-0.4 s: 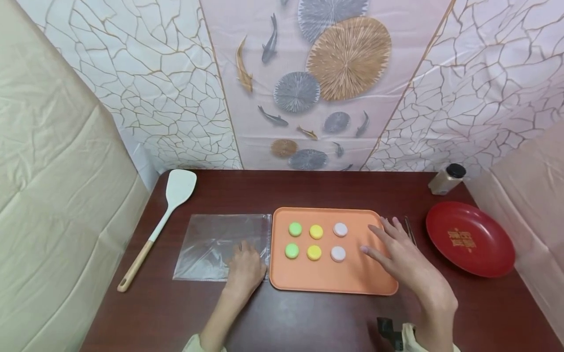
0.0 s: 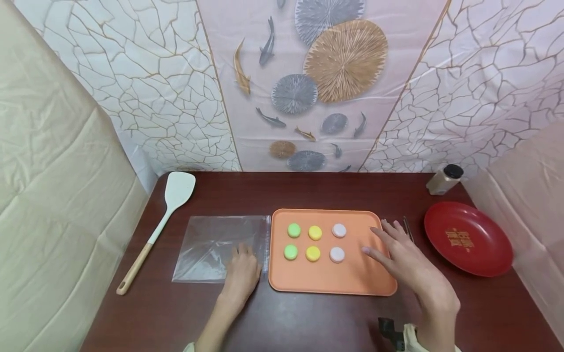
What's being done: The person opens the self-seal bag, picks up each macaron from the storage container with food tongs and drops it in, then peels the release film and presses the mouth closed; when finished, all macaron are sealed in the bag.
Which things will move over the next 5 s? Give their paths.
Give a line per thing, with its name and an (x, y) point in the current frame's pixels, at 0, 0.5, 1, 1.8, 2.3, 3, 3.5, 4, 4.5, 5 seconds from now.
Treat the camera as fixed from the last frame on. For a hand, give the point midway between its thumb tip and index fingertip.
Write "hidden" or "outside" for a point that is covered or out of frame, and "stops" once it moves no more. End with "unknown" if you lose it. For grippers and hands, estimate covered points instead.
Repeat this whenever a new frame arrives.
metal food tongs: (410, 236) (410, 236) (410, 236) (411, 273) (410, 267) (415, 268) (378, 275) (369, 270) (304, 274) (295, 278)
pale pink macaron: (339, 230) (339, 230) (339, 230) (339, 230) (339, 230) (339, 230) (339, 230) (332, 228) (268, 246) (255, 254)
right hand: (372, 240) (409, 268) (417, 280) (422, 274) (424, 277) (426, 266) (395, 268) (390, 265) (332, 265) (318, 267)

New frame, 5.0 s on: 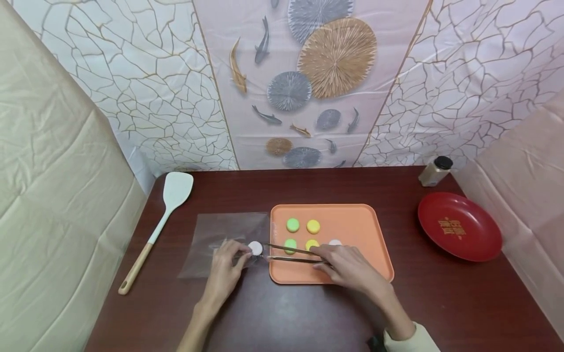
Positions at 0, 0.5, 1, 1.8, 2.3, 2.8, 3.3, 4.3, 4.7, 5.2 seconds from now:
clear self-seal bag: (226, 244) (225, 245) (221, 252) (220, 258) (217, 257) (215, 254) (216, 257) (221, 257) stops
metal food tongs: (296, 255) (278, 257) (271, 256) (259, 260) (243, 256) (239, 255) (251, 258) (375, 264) (378, 265) (359, 259)
pale pink macaron: (255, 248) hidden hidden hidden (196, 259) (190, 260) stops
pale pink macaron: (335, 242) (335, 242) (335, 242) (335, 242) (335, 242) (335, 242) (335, 242) (335, 242) (336, 246) (317, 242)
left hand: (258, 251) (263, 255) (246, 251) (239, 249) (240, 250) (238, 249) stops
right hand: (316, 259) (298, 261) (292, 259) (281, 262) (261, 258) (253, 256) (271, 258) (395, 274) (399, 276) (381, 269)

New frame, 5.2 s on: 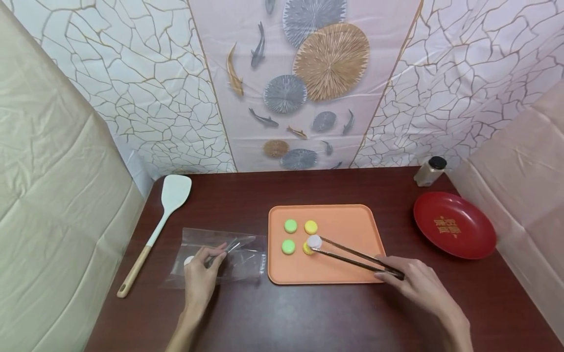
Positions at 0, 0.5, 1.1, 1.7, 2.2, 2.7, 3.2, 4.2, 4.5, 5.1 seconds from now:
metal food tongs: (356, 258) (327, 257) (279, 260) (249, 250) (239, 249) (234, 247) (254, 249) (347, 259) stops
pale pink macaron: (314, 242) (284, 248) (241, 258) (210, 243) (198, 244) stops
right hand: (378, 267) (348, 263) (302, 261) (267, 251) (254, 250) (249, 246) (277, 255) (367, 268) stops

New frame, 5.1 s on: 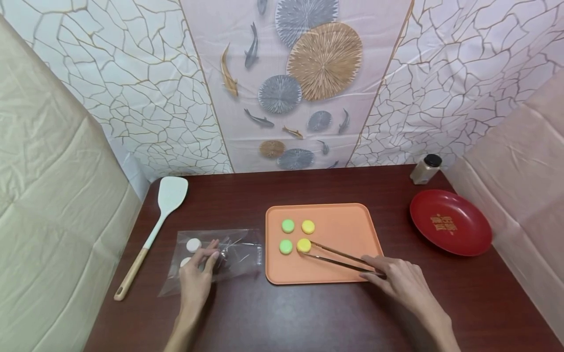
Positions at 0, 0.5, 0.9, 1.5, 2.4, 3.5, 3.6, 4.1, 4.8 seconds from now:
metal food tongs: (345, 260) (322, 255) (295, 254) (260, 257) (244, 262) (327, 242) (334, 241) (344, 244) (339, 243)
yellow macaron: (304, 245) (280, 243) (256, 246) (224, 255) (206, 262) stops
right hand: (364, 267) (343, 262) (317, 259) (284, 261) (266, 263) (347, 251) (355, 251) (363, 254) (358, 251)

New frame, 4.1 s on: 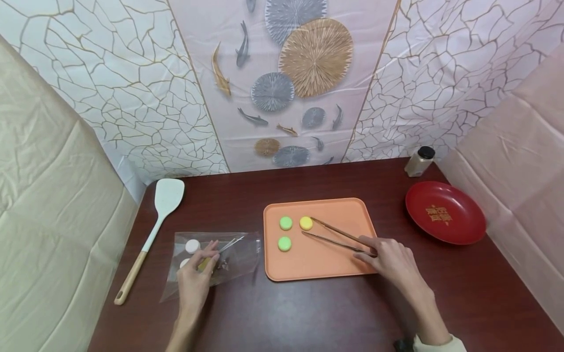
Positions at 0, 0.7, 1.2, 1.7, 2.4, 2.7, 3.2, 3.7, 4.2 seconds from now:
metal food tongs: (341, 239) (336, 238) (319, 243) (283, 253) (255, 251) (245, 249) (245, 249) (271, 249) (312, 250)
yellow macaron: (306, 223) (298, 223) (277, 231) (244, 249) (219, 248) (209, 244) (204, 244) stops
right hand: (360, 248) (355, 246) (337, 250) (306, 256) (276, 254) (265, 250) (261, 249) (295, 254) (333, 258)

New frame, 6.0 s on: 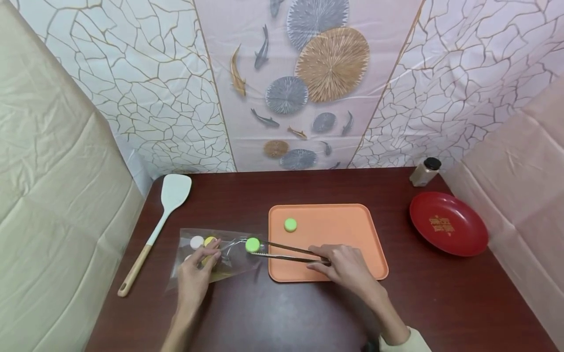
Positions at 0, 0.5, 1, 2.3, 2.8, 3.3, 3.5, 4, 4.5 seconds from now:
metal food tongs: (291, 253) (266, 261) (262, 267) (324, 238) (324, 239) (284, 253) (269, 252) (260, 250) (302, 250)
green macaron: (253, 244) (228, 259) stops
green macaron: (290, 225) (290, 225) (290, 225) (290, 225) (290, 227) (247, 246) (234, 244) (228, 244) (228, 244)
right hand: (313, 259) (287, 264) (285, 269) (344, 246) (342, 247) (306, 257) (291, 256) (279, 255) (324, 256)

